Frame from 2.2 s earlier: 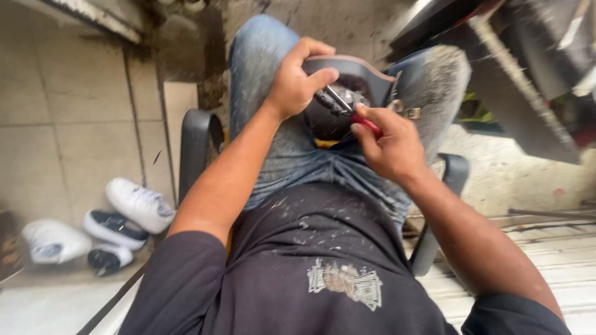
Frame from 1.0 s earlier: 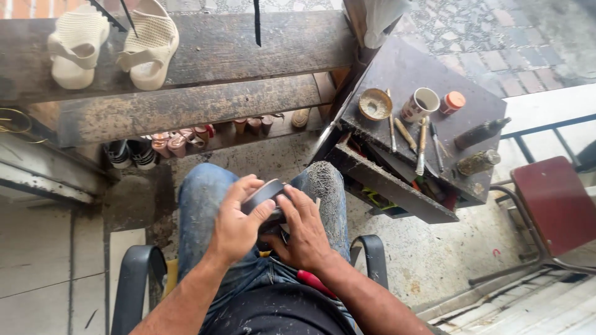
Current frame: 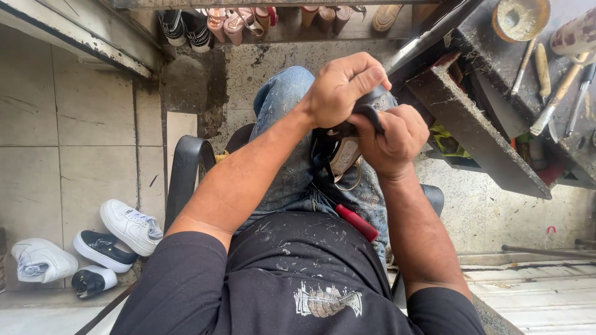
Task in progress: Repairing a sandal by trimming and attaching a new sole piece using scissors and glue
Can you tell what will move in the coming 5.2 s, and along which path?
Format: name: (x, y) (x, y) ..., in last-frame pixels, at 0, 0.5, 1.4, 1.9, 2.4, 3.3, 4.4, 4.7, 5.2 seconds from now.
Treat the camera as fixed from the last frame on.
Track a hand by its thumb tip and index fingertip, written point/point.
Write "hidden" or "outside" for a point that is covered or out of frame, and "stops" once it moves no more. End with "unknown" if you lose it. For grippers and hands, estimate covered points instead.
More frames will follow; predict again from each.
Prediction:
black sandal sole with pink inner face: (365, 99) (376, 102) (315, 157) (327, 144) (325, 127) stops
black strappy sandal upper with beige insole: (352, 144) (376, 126) (345, 148) (372, 159) (457, 141) (395, 115) (303, 111) (314, 120) (329, 125)
black ankle strap with tan lining: (343, 179) (349, 175) (345, 192) (361, 179) (376, 167) (369, 166) (338, 160) (335, 163) (338, 179)
small metal buckle: hidden hidden hidden hidden (366, 168) hidden (354, 158) hidden hidden
left hand: (382, 70)/(384, 88) (413, 50)/(398, 72) (351, 89)/(337, 102) (330, 155)/(338, 113) (320, 128)/(327, 104) (362, 163)/(377, 106) (307, 129)/(324, 111) (315, 140)/(337, 125) (336, 144)/(337, 131)
right hand: (353, 117)/(375, 124) (349, 118)/(411, 79) (358, 138)/(355, 135) (386, 173)/(368, 142) (500, 144)/(492, 126) (470, 134)/(468, 100) (368, 195)/(370, 183) (357, 175)/(368, 149) (343, 155)/(345, 150)

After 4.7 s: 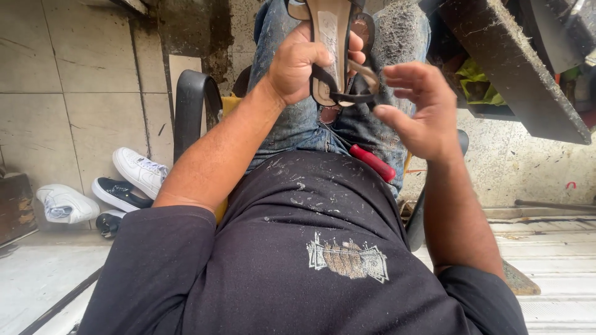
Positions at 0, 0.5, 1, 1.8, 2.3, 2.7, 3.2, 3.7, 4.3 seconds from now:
black strappy sandal upper with beige insole: (330, 37) (346, 47) (301, 47) (383, 66) (388, 95) (357, 73) (291, 62) (334, 57) (325, 24)
black ankle strap with tan lining: (352, 91) (354, 112) (340, 115) (340, 149) (326, 159) (332, 161) (338, 110) (290, 135) (345, 101)
small metal buckle: hidden hidden hidden hidden (333, 163) (357, 154) (392, 141) (357, 144) hidden
left hand: (329, 63)/(356, 43) (353, 69)/(355, 53) (337, 84)/(331, 57) (346, 146)/(374, 81) (316, 155)/(374, 111) (371, 149)/(364, 105) (303, 49)/(319, 63) (347, 88)/(360, 76) (354, 47)/(350, 83)
right hand: (376, 105)/(391, 73) (361, 84)/(363, 79) (350, 87)/(351, 95) (349, 109)/(355, 131) (347, 156)/(372, 161) (361, 137)/(372, 137) (459, 135)/(445, 160) (350, 112)/(340, 95) (338, 112)/(358, 120)

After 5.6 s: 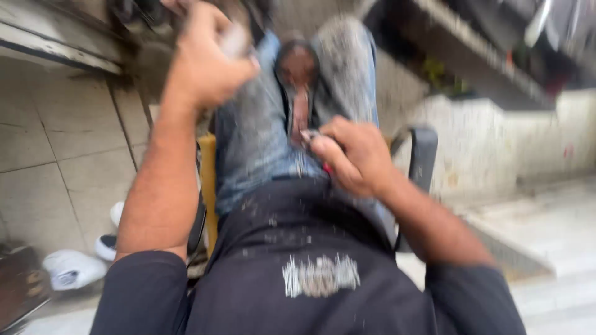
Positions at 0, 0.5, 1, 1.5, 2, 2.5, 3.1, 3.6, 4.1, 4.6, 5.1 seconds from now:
black ankle strap with tan lining: (311, 138) (369, 97) outside (318, 5) (277, 34) (304, 29) (288, 28) (277, 40) (272, 37) (222, 7) (195, 59)
small metal buckle: hidden hidden hidden hidden (266, 86) (296, 77) (283, 76) (272, 83) (269, 79) (261, 68) (239, 71)
red-lined tool drawer: (484, 56) (484, 56) (484, 56) (484, 56) (468, 52) (476, 51) (464, 46) stops
flat white rectangular slab: hidden hidden hidden outside outside outside (547, 20) hidden hidden hidden hidden
red-handled scissors: hidden hidden hidden hidden hidden hidden hidden hidden hidden (422, 88) (358, 107)
right hand: (313, 149)/(320, 151) (355, 96)/(359, 84) outside (426, 23)/(452, 0) (444, 63)/(445, 51) (442, 55)/(456, 55) (523, 54)/(528, 57) (454, 68)/(485, 52) (430, 49)/(440, 50) (440, 45)/(433, 55) (355, 102)/(368, 83)

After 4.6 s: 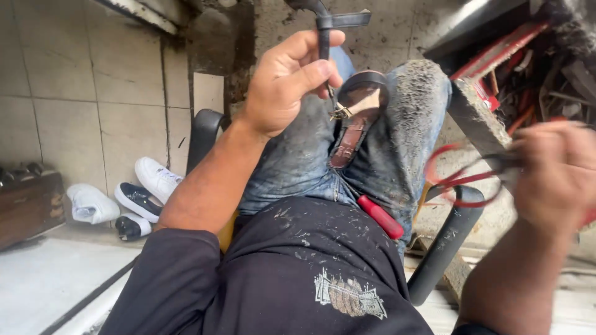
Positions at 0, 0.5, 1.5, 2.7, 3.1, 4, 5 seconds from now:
black ankle strap with tan lining: (324, 42) (271, 70) (330, 125) (326, 123) (338, 140) (323, 131) (337, 137)
small metal buckle: (340, 112) (311, 96) hidden (365, 139) (369, 137) (330, 113) (406, 112)
red-handled scissors: (489, 167) (413, 162) (359, 135) (370, 143) (377, 142) (380, 195) (373, 201)
left hand: (332, 68)/(341, 39) (294, 86)/(267, 67) (324, 119)/(319, 111) (313, 103)/(308, 101) (339, 148)/(346, 115) (311, 122)/(313, 127) (272, 145)/(302, 130)
right hand: (527, 134)/(515, 140) (413, 156)/(433, 142) (333, 139)/(362, 122) (345, 143)/(374, 134) (348, 147)/(375, 131) (369, 210)/(377, 192) (402, 134)/(409, 122)

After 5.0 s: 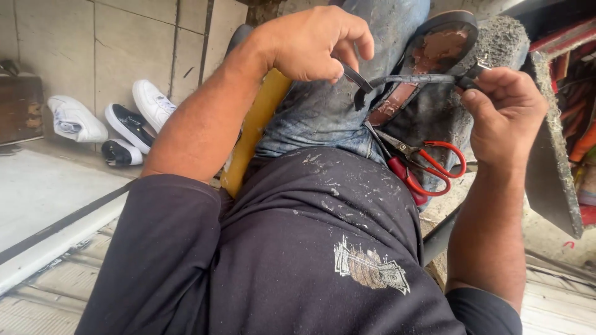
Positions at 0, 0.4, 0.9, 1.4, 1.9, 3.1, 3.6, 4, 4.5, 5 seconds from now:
black ankle strap with tan lining: (400, 79) (397, 82) (425, 92) (427, 89) (420, 85) (382, 70) (408, 65) (412, 96) (400, 92) (391, 83)
small metal buckle: (482, 65) (477, 65) (453, 78) (448, 75) (445, 67) hidden hidden hidden hidden hidden
red-handled scissors: (419, 158) (419, 158) (419, 158) (419, 158) (419, 158) (414, 150) (435, 174) (416, 136) (414, 142) (417, 166)
left hand: (330, 71)/(368, 61) (333, 69)/(367, 63) (412, 94)/(441, 68) (412, 89)/(425, 80) (413, 83)/(439, 52) (395, 57)/(399, 48) (407, 63)/(412, 53) (402, 99)/(416, 64) (400, 106)/(416, 74) (387, 105)/(412, 63)
right hand: (466, 91)/(483, 77) (461, 95)/(479, 79) (447, 104)/(467, 78) (437, 101)/(466, 66) (451, 132)/(452, 130) (418, 175)/(426, 164) (410, 188)/(423, 146) (405, 146)/(400, 132) (408, 148)/(399, 138) (412, 183)/(422, 160)

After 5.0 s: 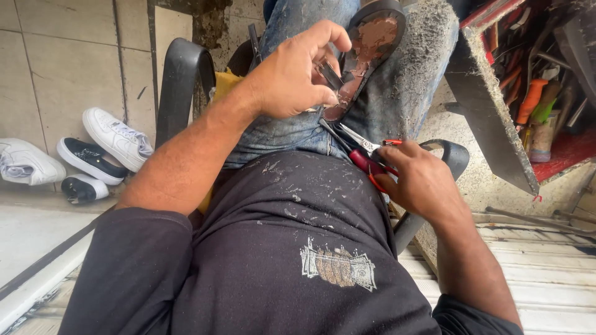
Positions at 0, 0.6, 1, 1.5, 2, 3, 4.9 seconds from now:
black ankle strap with tan lining: (330, 78) (349, 108) (311, 67) (292, 32) (379, 31) (364, 55) (164, 114)
small metal buckle: hidden (418, 71) outside hidden hidden hidden hidden
red-handled scissors: (377, 153) (380, 139) stops
left hand: (330, 101)/(345, 56) (331, 120)/(364, 41) (314, 41)/(315, 35) (288, 26)/(289, 11) (370, 43)/(381, 8) (312, 51)/(346, 35) (166, 116)/(164, 121)
right hand: (373, 172)/(380, 147) (407, 89)/(429, 70) outside outside (387, 27)/(395, 22) (398, 66)/(427, 40) (422, 93)/(420, 82)

